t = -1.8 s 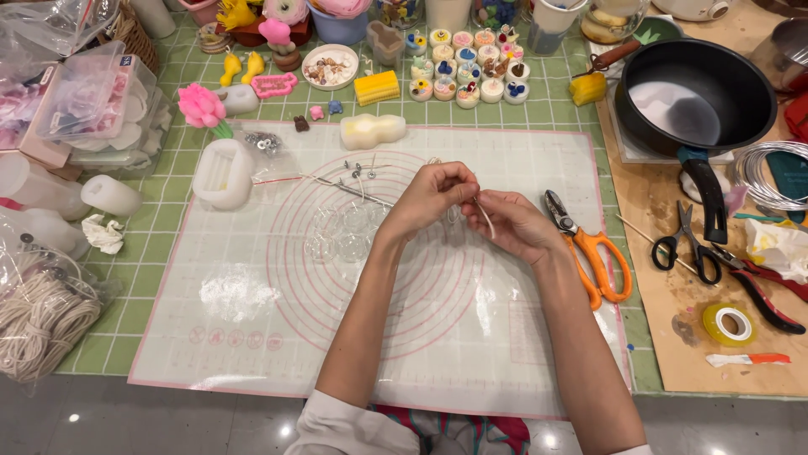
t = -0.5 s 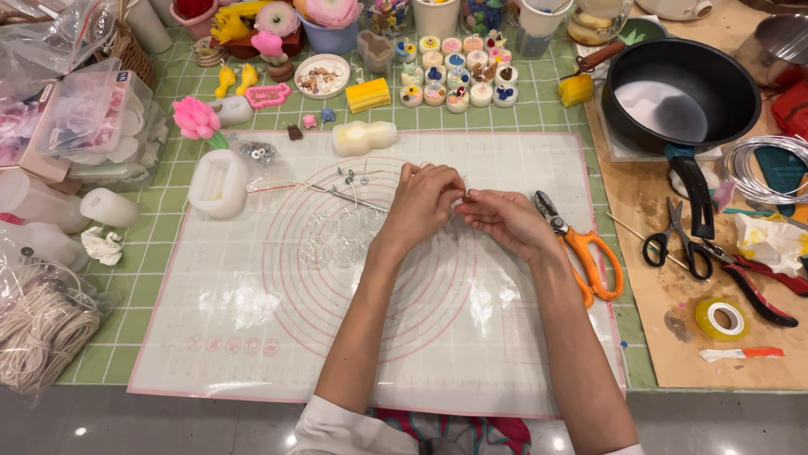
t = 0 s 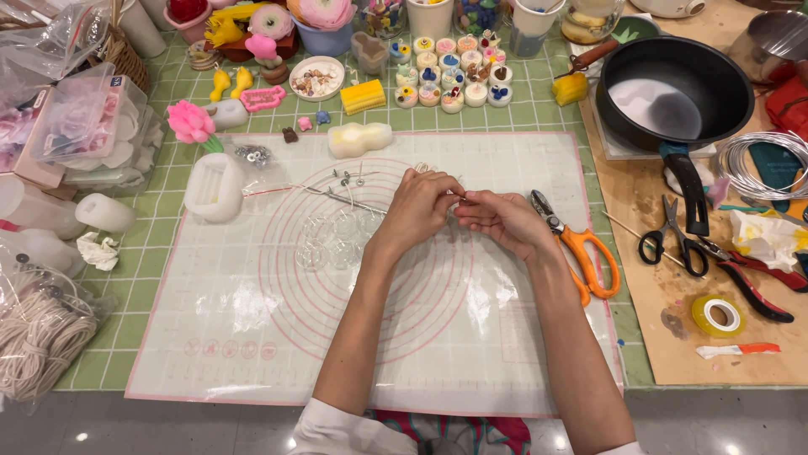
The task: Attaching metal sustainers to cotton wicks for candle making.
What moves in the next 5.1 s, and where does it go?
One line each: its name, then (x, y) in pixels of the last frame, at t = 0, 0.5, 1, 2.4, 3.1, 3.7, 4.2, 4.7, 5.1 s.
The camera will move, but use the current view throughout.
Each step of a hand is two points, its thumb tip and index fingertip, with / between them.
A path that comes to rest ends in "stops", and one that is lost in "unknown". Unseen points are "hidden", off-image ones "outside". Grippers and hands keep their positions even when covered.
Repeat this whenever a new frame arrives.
short white cotton wick: hidden (464, 192) hidden hidden (622, 61) (452, 207) (446, 211) hidden hidden
small round metal wick sustainer: (462, 197) hidden hidden hidden hidden (456, 200) (455, 210) stops
left hand: (454, 198)/(460, 197) (459, 192)/(458, 191) (670, 63)/(675, 69) (676, 82)/(667, 90) (607, 63)/(611, 62) (439, 198)/(447, 194) (443, 211)/(449, 212) stops
right hand: (474, 192)/(462, 201) (482, 179)/(462, 197) (456, 185)/(455, 186) (462, 162)/(451, 173) (464, 168)/(457, 164) (472, 192)/(454, 180) (470, 201)/(453, 204) (455, 218)/(446, 203) (463, 215)/(450, 208)

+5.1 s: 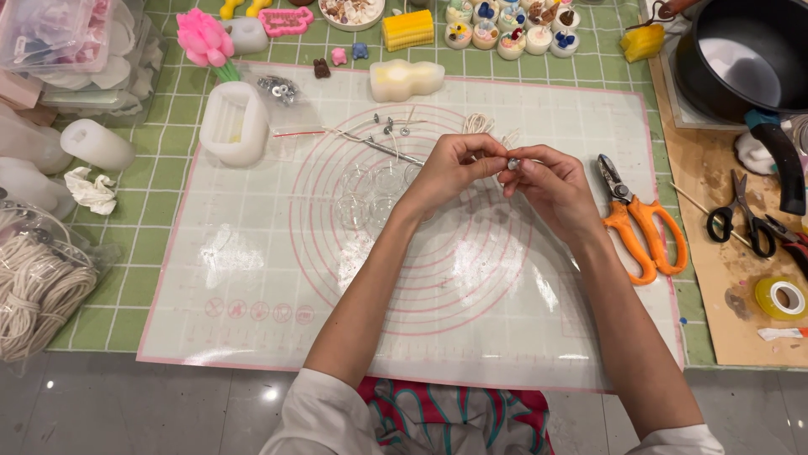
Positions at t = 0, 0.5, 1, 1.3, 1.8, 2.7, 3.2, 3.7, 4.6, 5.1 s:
small round metal wick sustainer: (513, 163) (507, 164) (509, 155) (507, 143) (515, 147) (517, 150) (516, 151) (520, 158) (514, 146) (509, 138)
left hand: (504, 163)/(508, 160) (502, 167)/(506, 166) (502, 159)/(505, 157) (501, 152)/(503, 152) (509, 154)/(511, 153) (508, 152)/(512, 152) (508, 155)/(512, 153) (513, 160)/(515, 158) (507, 147)/(509, 147) (503, 144)/(503, 143)
right hand: (526, 165)/(511, 157) (517, 168)/(507, 163) (536, 151)/(509, 147) (521, 158)/(519, 138) (516, 156)/(518, 143) (511, 166)/(524, 155) (555, 140)/(544, 135) (531, 157)/(519, 155) (521, 159)/(518, 147) (538, 151)/(534, 139)

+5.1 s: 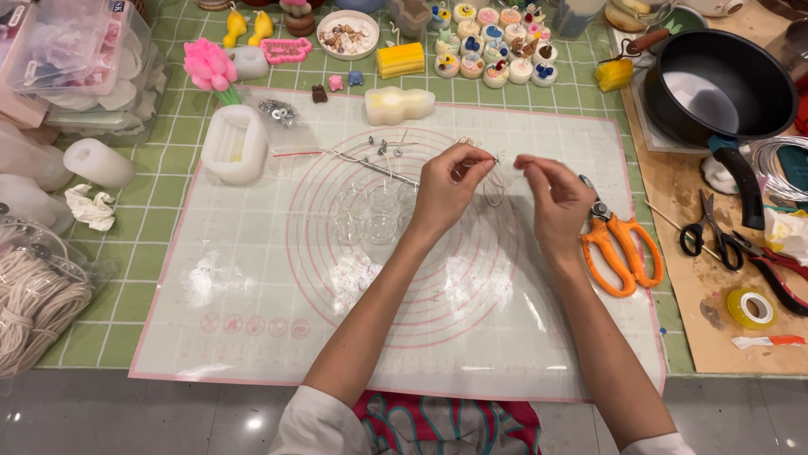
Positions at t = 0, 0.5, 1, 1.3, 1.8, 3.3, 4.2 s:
left hand: (491, 164)/(491, 163) (486, 162)/(483, 160) (483, 158)/(482, 157) (482, 158)/(480, 159) (477, 162)/(474, 162) (501, 184)/(500, 179) (495, 176)/(493, 174)
right hand: (523, 170)/(519, 160) (512, 179)/(505, 174) (513, 179)/(507, 176) (518, 175)/(511, 171) (498, 185)/(493, 179) (664, 182)/(654, 186) (675, 190)/(681, 205)

